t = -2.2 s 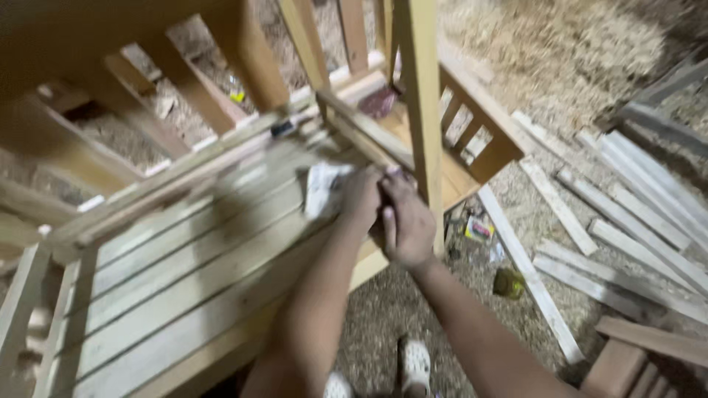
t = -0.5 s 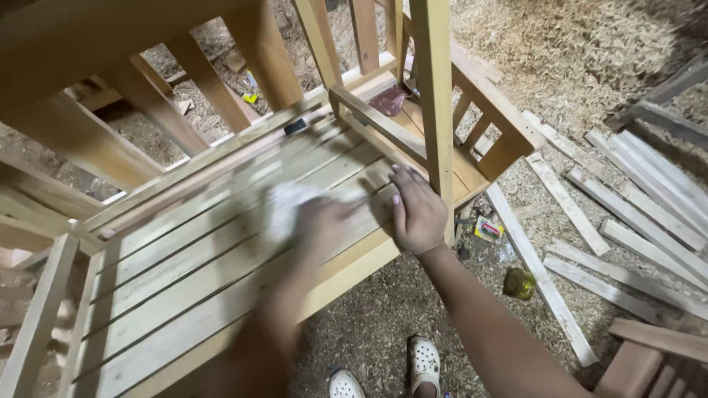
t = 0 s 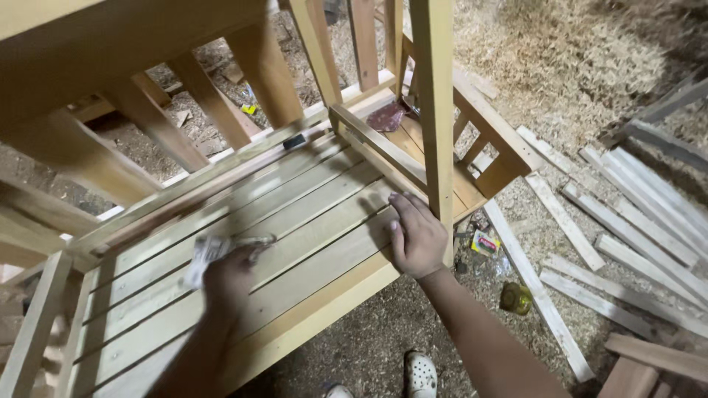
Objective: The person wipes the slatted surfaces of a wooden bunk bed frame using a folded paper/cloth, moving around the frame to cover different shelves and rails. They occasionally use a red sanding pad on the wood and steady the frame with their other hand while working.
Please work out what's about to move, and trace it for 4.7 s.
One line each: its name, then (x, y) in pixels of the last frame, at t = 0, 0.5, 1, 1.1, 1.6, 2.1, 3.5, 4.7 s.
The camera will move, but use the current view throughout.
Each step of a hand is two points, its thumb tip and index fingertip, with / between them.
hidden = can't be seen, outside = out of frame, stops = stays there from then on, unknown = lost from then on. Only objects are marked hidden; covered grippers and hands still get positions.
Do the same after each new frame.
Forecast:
white printed sandpaper sheet: (212, 259) (311, 200) (330, 185) (303, 196) (264, 223) (244, 248) (230, 270) (221, 276)
left hand: (254, 258)/(256, 254) (357, 196)/(363, 195) (377, 181)/(378, 179) (348, 202)/(348, 200) (306, 235)/(307, 229) (278, 261)/(286, 244) (280, 266)/(278, 250) (269, 265)/(266, 257)
right hand: (397, 218)/(393, 197) (396, 227)/(394, 207) (397, 227)/(394, 209) (396, 226)/(392, 209) (392, 227)/(388, 218) (387, 228)/(385, 220) (374, 214)/(371, 196) (364, 212)/(365, 190)

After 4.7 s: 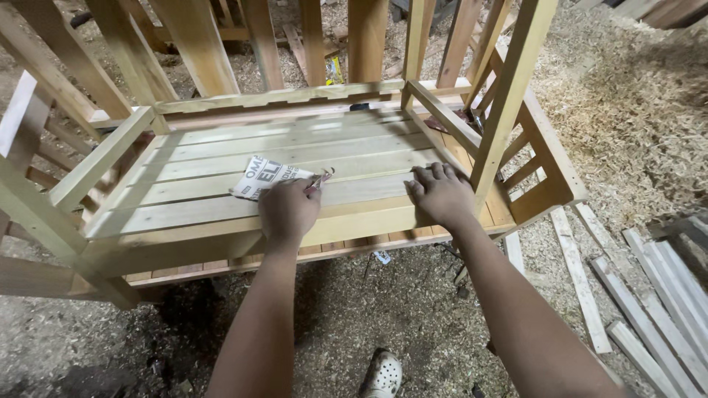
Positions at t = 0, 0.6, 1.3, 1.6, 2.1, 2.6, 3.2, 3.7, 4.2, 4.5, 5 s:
white printed sandpaper sheet: (270, 179) (267, 180) (273, 185) (344, 176) (310, 192) (329, 186) (388, 175) (390, 173) (391, 167) (393, 174) (394, 168)
left hand: (313, 187)/(312, 182) (324, 192)/(322, 182) (335, 197)/(335, 185) (393, 197)/(398, 184) (363, 216)/(374, 204) (371, 222)/(384, 213) (447, 190)/(453, 184) (440, 198)/(433, 200) (442, 193)/(433, 192) (444, 203)/(441, 204) (445, 197)/(436, 203)
right hand: (410, 181)/(416, 165) (406, 183)/(413, 167) (405, 190)/(409, 177) (417, 188)/(414, 178) (475, 177)/(471, 175) (476, 181)/(475, 174) (482, 182)/(485, 173) (481, 185)/(483, 175) (480, 188)/(478, 185) (482, 185)/(473, 189) (483, 182)/(474, 187)

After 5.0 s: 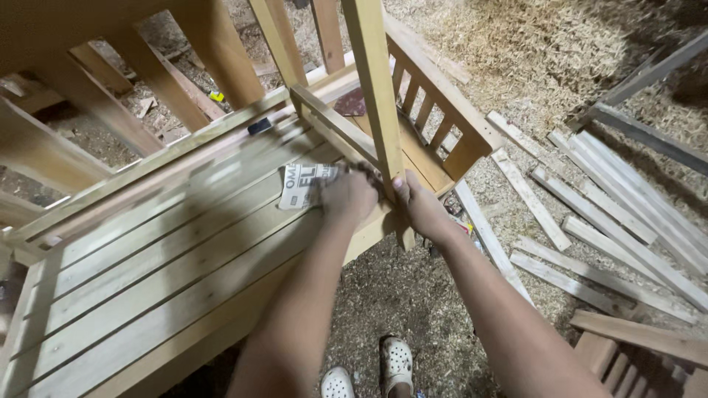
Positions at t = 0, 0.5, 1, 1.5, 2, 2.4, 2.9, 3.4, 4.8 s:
white printed sandpaper sheet: (309, 185) (309, 184) (314, 189) (316, 214) (311, 216) (94, 354) (212, 260) (64, 369) (37, 377)
left hand: (369, 195)/(365, 202) (370, 191)/(364, 200) (378, 194)/(372, 199) (367, 253)/(379, 219) (358, 235)/(379, 206) (166, 374)/(163, 333) (284, 257)/(287, 235) (161, 338)/(159, 309) (110, 348)/(102, 323)
right hand: (395, 177)/(391, 179) (398, 180)/(391, 179) (401, 179)/(390, 189) (405, 174)/(395, 191) (405, 165)/(394, 186) (322, 224)/(324, 198) (319, 224)/(313, 206) (298, 279)/(287, 225) (296, 272)/(286, 227)

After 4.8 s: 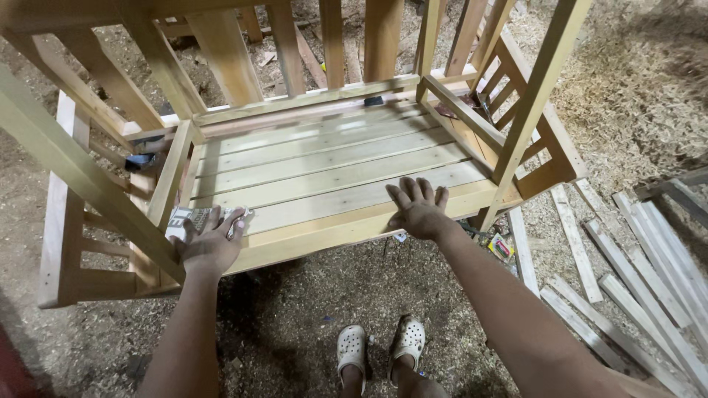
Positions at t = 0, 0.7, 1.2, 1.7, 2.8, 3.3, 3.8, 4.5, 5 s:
white printed sandpaper sheet: (197, 223) (194, 223) (191, 222) (268, 204) (185, 225) (350, 180) (205, 214) (275, 184) (408, 146)
left hand: (247, 223)/(239, 206) (247, 223)/(239, 206) (247, 220)/(240, 205) (328, 209)/(328, 193) (237, 223)/(250, 207) (410, 200)/(411, 178) (264, 225)/(267, 210) (315, 206)/(317, 188) (455, 165)/(451, 156)
right hand: (387, 222)/(388, 185) (386, 225)/(390, 185) (387, 224)/(390, 185) (385, 225)/(390, 184) (434, 214)/(450, 172) (438, 213)/(464, 175) (429, 214)/(456, 179) (428, 219)/(452, 180) (431, 222)/(460, 182)

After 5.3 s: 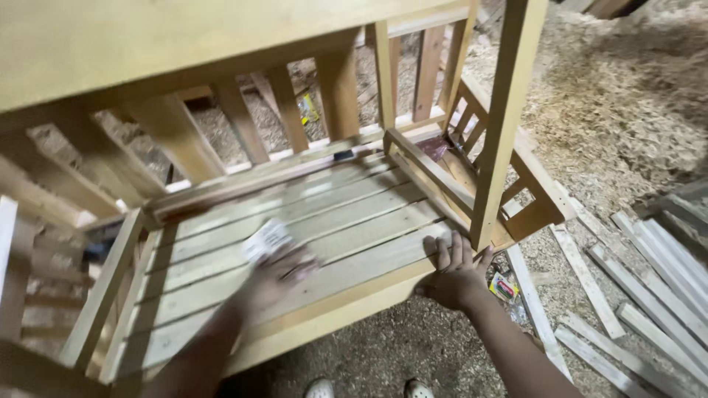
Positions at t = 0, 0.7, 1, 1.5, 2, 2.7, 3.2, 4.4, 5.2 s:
white printed sandpaper sheet: (269, 242) (289, 239) (388, 205) (153, 285) (270, 230) (200, 240) (329, 194) (333, 183) (353, 201)
left hand: (315, 271)/(328, 256) (330, 270)/(343, 259) (439, 222)/(432, 211) (194, 294)/(200, 279) (310, 258)/(318, 238) (251, 246)/(255, 230) (375, 215)/(380, 202) (374, 199)/(381, 196) (393, 220)/(396, 212)
right hand: (411, 289)/(441, 237) (421, 290)/(455, 240) (421, 291)/(453, 242) (352, 308)/(366, 248) (365, 317)/(366, 244) (377, 319)/(364, 244) (384, 288)/(375, 246) (410, 260)/(426, 222) (411, 245)/(412, 231)

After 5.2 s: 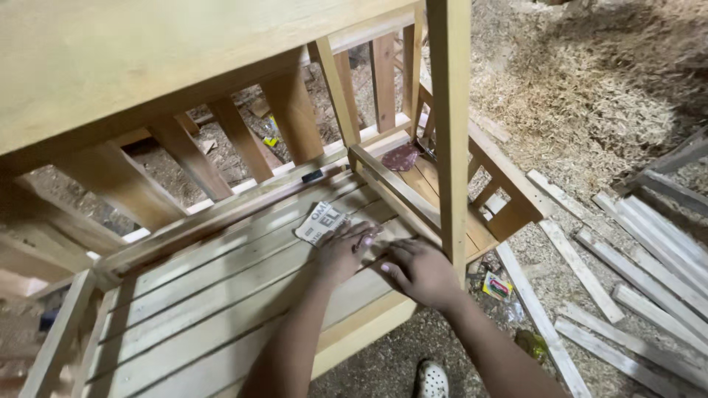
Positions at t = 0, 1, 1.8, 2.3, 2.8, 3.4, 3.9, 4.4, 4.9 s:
white printed sandpaper sheet: (324, 224) (385, 232) (378, 199) (364, 199) (354, 192) (337, 172) (344, 182) (381, 206) (367, 198)
left hand: (367, 240)/(370, 229) (390, 206)/(405, 211) (383, 170)/(386, 174) (398, 187)/(396, 183) (374, 196)/(377, 185) (374, 160)/(375, 153) (375, 190)/(372, 175) (411, 240)/(423, 229) (390, 208)/(407, 185)
right hand: (385, 267)/(386, 250) (453, 189)/(414, 185) (466, 219)/(475, 207) (465, 224)/(481, 215) (464, 225)/(478, 220) (465, 227)/(477, 223) (465, 227)/(478, 221) stops

